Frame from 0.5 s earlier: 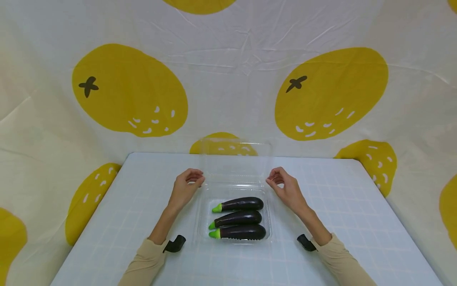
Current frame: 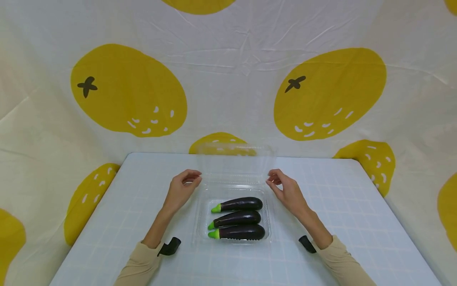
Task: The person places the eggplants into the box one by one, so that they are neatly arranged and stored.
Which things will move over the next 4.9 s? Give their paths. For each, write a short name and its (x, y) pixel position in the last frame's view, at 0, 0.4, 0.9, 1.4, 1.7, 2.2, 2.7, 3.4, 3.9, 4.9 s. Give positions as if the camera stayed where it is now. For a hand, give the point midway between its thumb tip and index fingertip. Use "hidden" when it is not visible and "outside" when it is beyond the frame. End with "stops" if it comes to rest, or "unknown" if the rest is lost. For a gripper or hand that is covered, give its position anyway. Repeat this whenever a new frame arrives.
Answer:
clear plastic clamshell box: (234, 194) (235, 198) (235, 205) (235, 210) (235, 212) (235, 213) (235, 213) (235, 215) (235, 215) (236, 212)
left hand: (199, 177) (198, 179) (195, 180) (196, 187) (198, 191) (196, 195) (195, 209) (194, 245) (195, 244) (194, 238)
right hand: (268, 181) (270, 184) (269, 189) (272, 193) (270, 197) (271, 204) (272, 216) (276, 240) (274, 248) (278, 239)

